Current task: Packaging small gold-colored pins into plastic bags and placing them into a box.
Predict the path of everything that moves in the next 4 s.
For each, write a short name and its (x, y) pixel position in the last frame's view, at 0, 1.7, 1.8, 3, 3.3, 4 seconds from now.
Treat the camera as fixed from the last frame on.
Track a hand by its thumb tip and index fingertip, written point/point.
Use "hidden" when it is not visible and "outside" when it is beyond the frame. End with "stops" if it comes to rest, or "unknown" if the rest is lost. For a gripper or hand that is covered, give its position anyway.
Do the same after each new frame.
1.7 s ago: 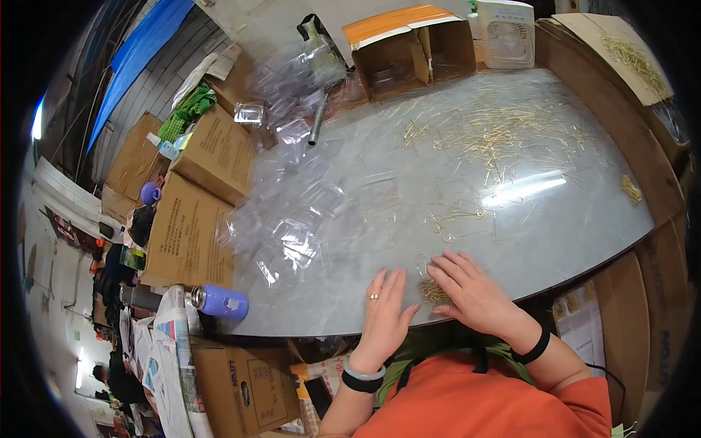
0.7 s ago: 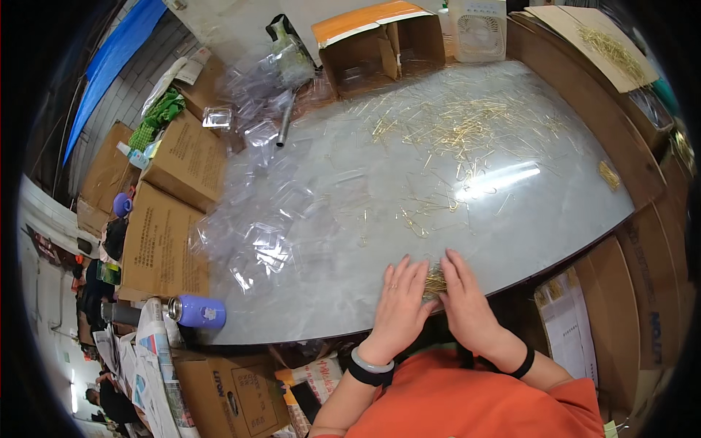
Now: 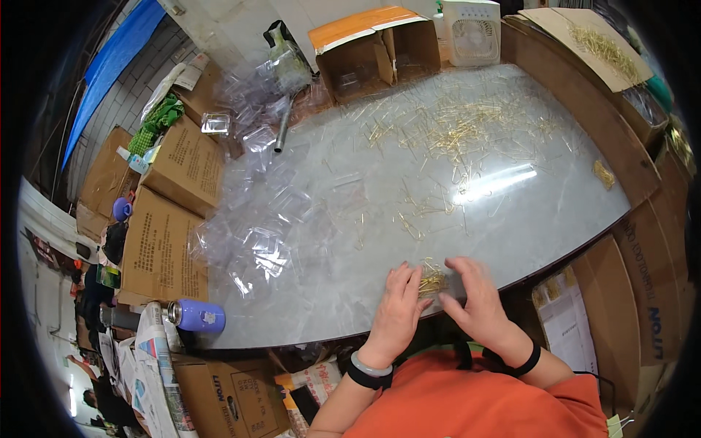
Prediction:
bunch of gold pins: (430, 284) (410, 291) (410, 290) (403, 296) (399, 353) (406, 298)
clear plastic tray: hidden hidden hidden (414, 340) (402, 347) (406, 300)
left hand: (425, 299)/(419, 269) (408, 301)/(400, 289) (409, 299)/(402, 287) (399, 350)/(390, 331) (400, 358)/(394, 328) (412, 315)/(389, 286)
right hand: (451, 296)/(451, 258) (433, 295)/(417, 277) (433, 295)/(418, 277) (427, 302)/(410, 286) (419, 355)/(402, 341) (415, 304)/(411, 294)

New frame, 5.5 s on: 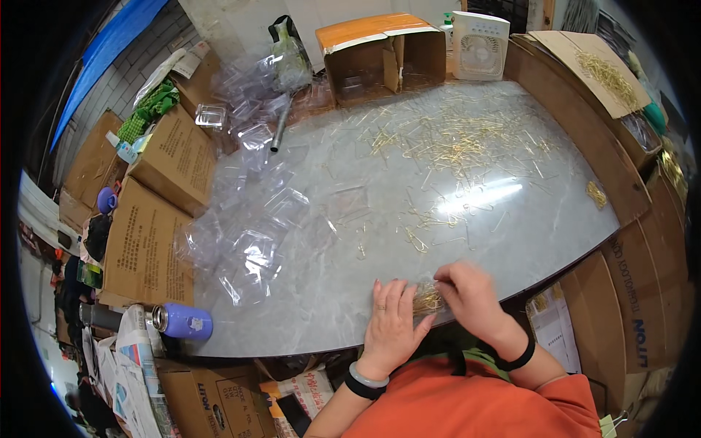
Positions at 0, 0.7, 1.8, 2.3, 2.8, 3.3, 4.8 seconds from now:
bunch of gold pins: (426, 300) (424, 303) (408, 297) (410, 299) (416, 305) (416, 305) (410, 304)
clear plastic tray: (426, 301) (425, 303) (408, 297) (410, 299) (417, 304) stops
left hand: (431, 315)/(414, 286) (430, 317)/(414, 288) (416, 312)/(399, 286) (414, 314)/(396, 284) (423, 317)/(400, 281) (428, 317)/(403, 283) (420, 325)/(396, 281)
right hand: (444, 285)/(440, 277) (440, 300)/(436, 276) (420, 298)/(426, 287) (421, 302)/(424, 290) (429, 312)/(430, 281) (425, 275)/(420, 254) (439, 303)/(435, 291)

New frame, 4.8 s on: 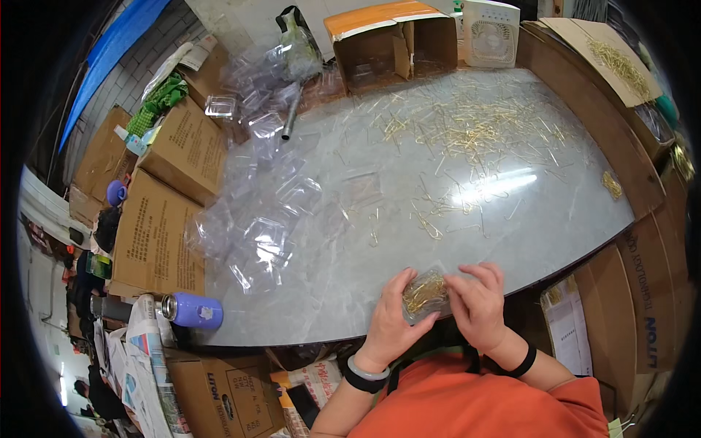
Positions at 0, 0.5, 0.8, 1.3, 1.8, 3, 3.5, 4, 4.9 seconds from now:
left hand: (432, 314)/(408, 269) (434, 313)/(420, 288) (436, 311)/(417, 283) (435, 311)/(417, 289) (433, 318)/(409, 278) (431, 302)/(418, 267) (437, 306)/(424, 274) (439, 308)/(426, 278) (417, 320)/(389, 258)
right hand: (452, 292)/(448, 279) (444, 298)/(445, 279) (442, 293)/(446, 272) (441, 301)/(447, 274) (431, 313)/(428, 280) (446, 303)/(449, 263) (454, 292)/(448, 275) (454, 280)/(444, 267) (442, 303)/(428, 274)

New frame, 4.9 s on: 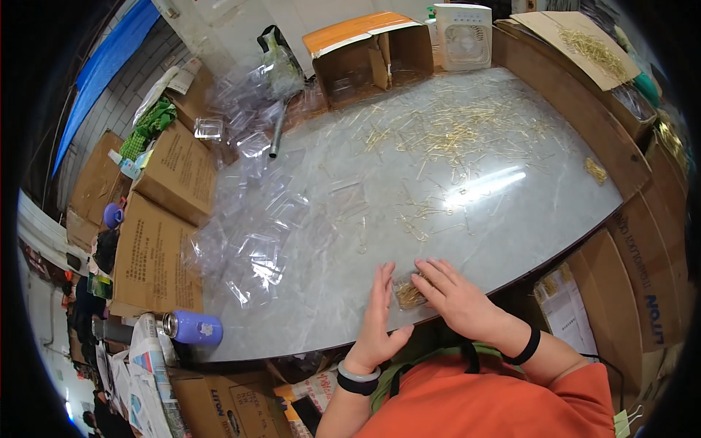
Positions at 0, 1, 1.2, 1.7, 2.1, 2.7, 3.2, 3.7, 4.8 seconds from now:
bunch of gold pins: (410, 295) (434, 287) (434, 287) (398, 294) (409, 299) (406, 309) (327, 298) (336, 271) (336, 271)
clear plastic tray: (411, 295) (431, 288) (431, 288) (396, 296) (406, 301) (403, 311) (323, 298) (336, 270) (336, 270)
bunch of gold pins: (422, 217) (428, 217) (420, 230) (424, 258) (405, 260) (416, 269) (410, 268) (429, 266) (430, 273)
left hand: (410, 322)/(377, 264) (425, 307)/(422, 287) (425, 308)/(424, 287) (394, 314)/(388, 294) (407, 322)/(398, 299) (396, 325)/(393, 307) (324, 320)/(315, 301) (352, 321)/(331, 306) (432, 299)/(399, 261)
right hand: (434, 304)/(417, 277) (433, 229)/(435, 193) (426, 260)/(415, 232) (442, 280)/(455, 235) (427, 260)/(409, 240) (400, 269)/(383, 250) (399, 279)/(379, 250) (447, 285)/(420, 238) (443, 287)/(437, 250)

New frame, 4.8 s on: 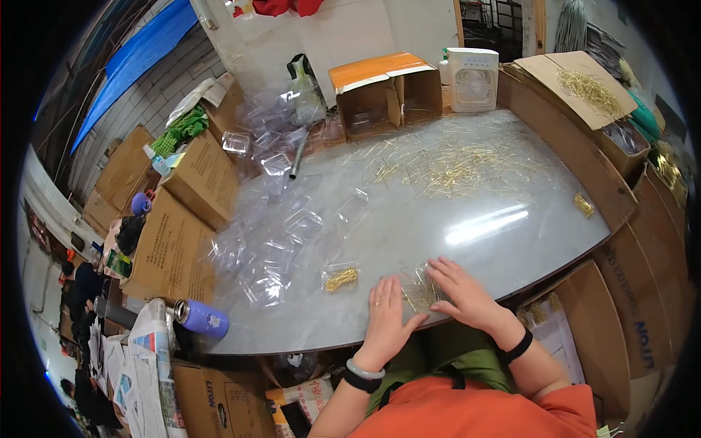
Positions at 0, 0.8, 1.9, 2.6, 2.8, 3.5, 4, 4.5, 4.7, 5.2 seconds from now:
bunch of gold pins: (422, 290) (430, 298) (416, 300) (406, 303) (403, 301) (402, 299) (406, 308) (410, 311) (411, 312) (409, 301)
left hand: (423, 314)/(396, 278) (429, 316)/(422, 279) (418, 312)/(408, 281) (409, 316)/(397, 285) (406, 319)/(390, 290) (400, 319)/(392, 295) (404, 335)/(397, 310) (406, 332)/(399, 315) (400, 330)/(396, 318) (406, 313)/(403, 286)
right hand: (433, 303)/(430, 271) (445, 310)/(449, 271) (433, 312)/(424, 278) (423, 315)/(414, 293) (424, 313)/(416, 298) (425, 316)/(412, 293) (421, 319)/(419, 312) (425, 321)/(424, 314) (424, 321)/(421, 303) (428, 304)/(412, 288)

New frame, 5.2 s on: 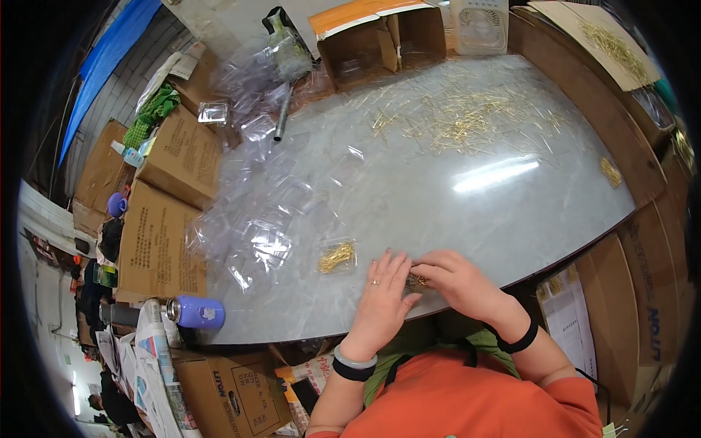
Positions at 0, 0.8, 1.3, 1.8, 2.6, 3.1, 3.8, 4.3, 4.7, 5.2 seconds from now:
bunch of gold pins: (336, 257) (336, 257) (336, 257) (336, 257) (336, 257) (336, 257) (383, 301) (394, 322) (405, 329) (410, 328)
clear plastic tray: (337, 256) (337, 256) (337, 256) (337, 256) (337, 256) (337, 256) (384, 302) (396, 325) (406, 330) (410, 329)
bunch of gold pins: (416, 280) (438, 275) (435, 273) (432, 275) (427, 272) (425, 269) (432, 267) stops
left hand: (413, 293)/(408, 262) (427, 295)/(427, 265) (426, 291)/(426, 260) (426, 292)/(421, 269) (421, 292)/(413, 250) (321, 295)/(313, 261) (359, 308)/(333, 284) (370, 320)/(382, 300) (381, 321)/(395, 307) (385, 319)/(402, 304)
right hand: (438, 282)/(419, 266) (455, 296)/(452, 251) (459, 279)/(450, 270) (436, 287)/(428, 241) (433, 295)/(416, 268) (444, 271)/(435, 256) (410, 303)/(408, 294) (422, 335)/(419, 325) (432, 332)/(430, 326) (431, 346)/(425, 340)

